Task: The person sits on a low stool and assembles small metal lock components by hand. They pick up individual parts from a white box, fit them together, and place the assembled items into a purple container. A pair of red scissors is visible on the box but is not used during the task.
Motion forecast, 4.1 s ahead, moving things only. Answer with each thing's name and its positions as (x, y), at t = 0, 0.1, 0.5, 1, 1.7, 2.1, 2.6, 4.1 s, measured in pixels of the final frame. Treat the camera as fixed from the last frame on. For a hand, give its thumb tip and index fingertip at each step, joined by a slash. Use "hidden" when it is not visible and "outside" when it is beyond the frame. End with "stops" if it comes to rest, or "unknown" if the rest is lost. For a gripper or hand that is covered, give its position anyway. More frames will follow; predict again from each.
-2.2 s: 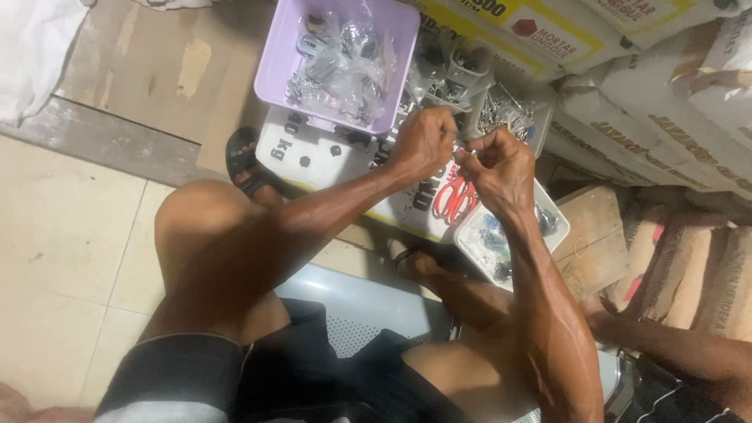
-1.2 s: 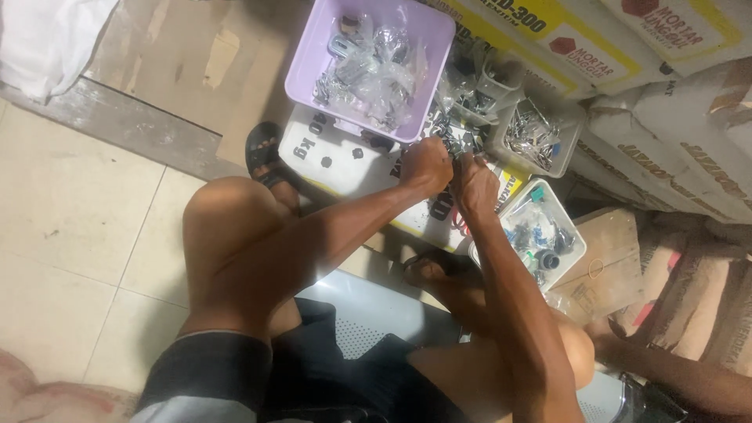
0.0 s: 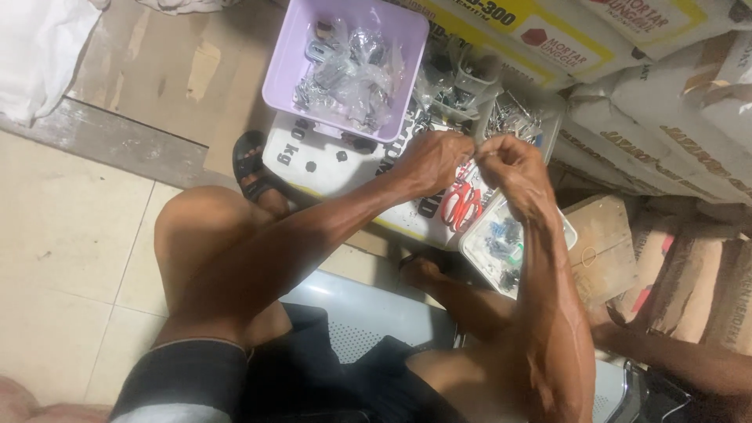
left hand: (459, 156)/(463, 165) (455, 156)/(460, 167) (476, 143)/(471, 143) (424, 170)/(420, 173) (439, 152)/(442, 157) (463, 157)/(476, 157) (468, 159)/(473, 164) (417, 168)/(413, 172)
right hand: (479, 158)/(478, 151) (470, 156)/(470, 152) (482, 151)/(489, 144) (467, 177)/(474, 168) (453, 170)/(461, 166) (494, 156)/(495, 150) (488, 162)/(490, 157) (458, 180)/(460, 169)

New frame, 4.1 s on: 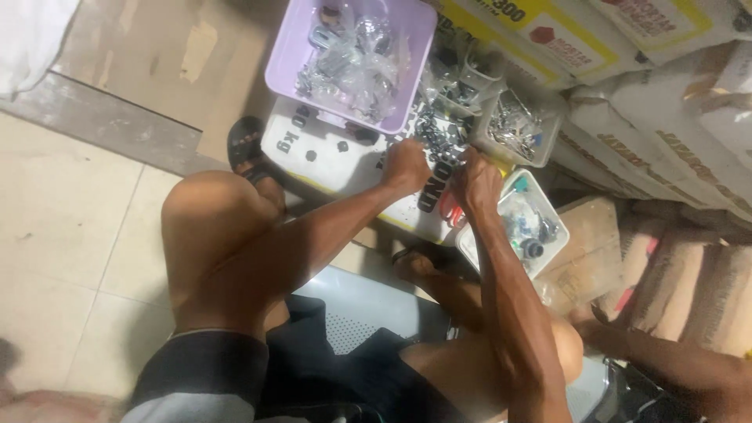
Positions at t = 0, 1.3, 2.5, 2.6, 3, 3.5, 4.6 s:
left hand: (420, 159)/(415, 162) (463, 148)/(464, 157) (462, 147)/(462, 144) (475, 145)/(472, 136) (451, 145)/(446, 149) (427, 159)/(425, 157) (467, 163)/(476, 165)
right hand: (459, 173)/(462, 161) (492, 132)/(483, 140) (481, 153)/(482, 152) (477, 153)/(482, 149) (469, 161)/(479, 160) (448, 160)/(452, 152) (504, 153)/(502, 144)

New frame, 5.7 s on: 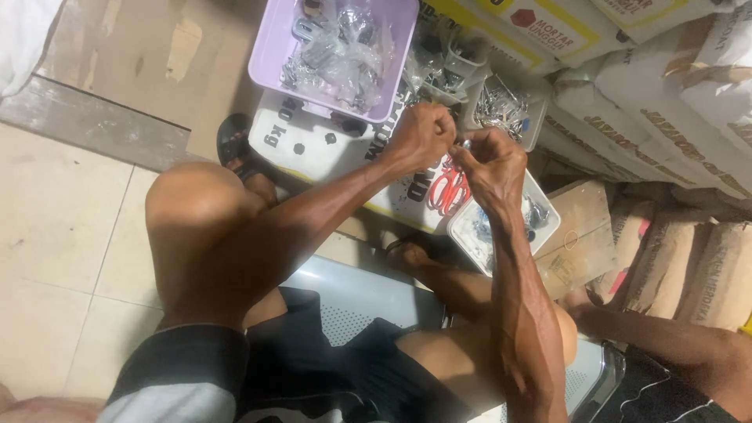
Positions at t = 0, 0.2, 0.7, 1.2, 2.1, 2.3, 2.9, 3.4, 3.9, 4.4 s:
small metal lock part: hidden hidden hidden hidden (477, 126) (466, 132) (455, 129) hidden hidden hidden
left hand: (451, 133)/(454, 138) (425, 141)/(422, 142) (407, 161)/(399, 163) (415, 165)/(408, 164) (460, 139)/(469, 143) (455, 138)/(459, 143) (447, 129)/(447, 134) (413, 137)/(416, 146) (413, 169)/(404, 169) (438, 144)/(440, 148)
right hand: (453, 146)/(462, 138) (452, 152)/(464, 145) (446, 159)/(447, 152) (427, 148)/(429, 135) (476, 133)/(477, 123) (465, 136)/(470, 132) (462, 135)/(462, 125) (450, 178)/(452, 164) (434, 145)/(436, 140) (456, 142)/(461, 137)

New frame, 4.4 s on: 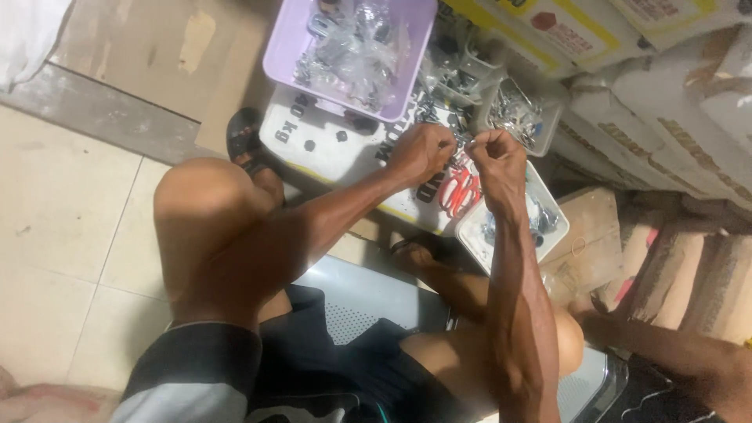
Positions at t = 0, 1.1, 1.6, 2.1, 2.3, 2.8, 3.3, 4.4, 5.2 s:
small metal lock part: hidden hidden hidden hidden hidden hidden (462, 136) (454, 149) hidden
left hand: (450, 148)/(451, 152) (463, 135)/(460, 139) (418, 148)/(416, 150) (412, 156)/(411, 157) (414, 167)/(412, 169) (412, 164)/(409, 166) (442, 145)/(446, 145) (456, 139)/(452, 145) (419, 144)/(420, 150)
right hand: (468, 146)/(474, 142) (466, 143)/(472, 139) (472, 163)/(479, 158) (441, 139)/(443, 129) (421, 139)/(418, 117) (423, 148)/(429, 141) (469, 137)/(467, 132) (452, 148)/(454, 139) (464, 166)/(463, 160)

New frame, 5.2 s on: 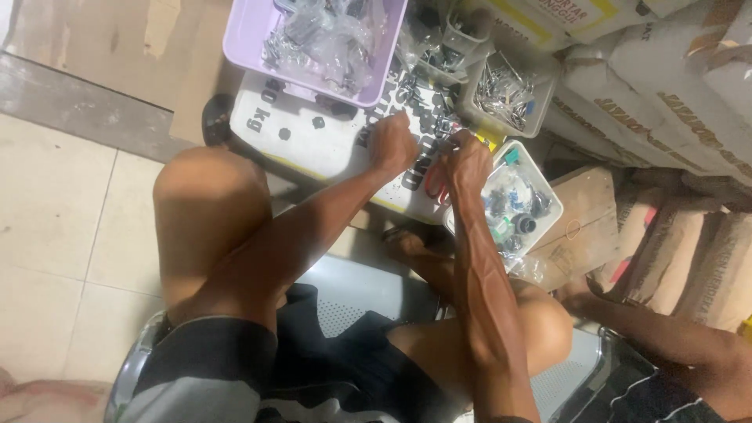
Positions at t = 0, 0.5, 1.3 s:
left hand: (404, 130)/(406, 137) (394, 149)/(391, 145) (483, 128)/(473, 152)
right hand: (451, 152)/(451, 145) (407, 109)/(410, 97) (508, 143)/(508, 143)

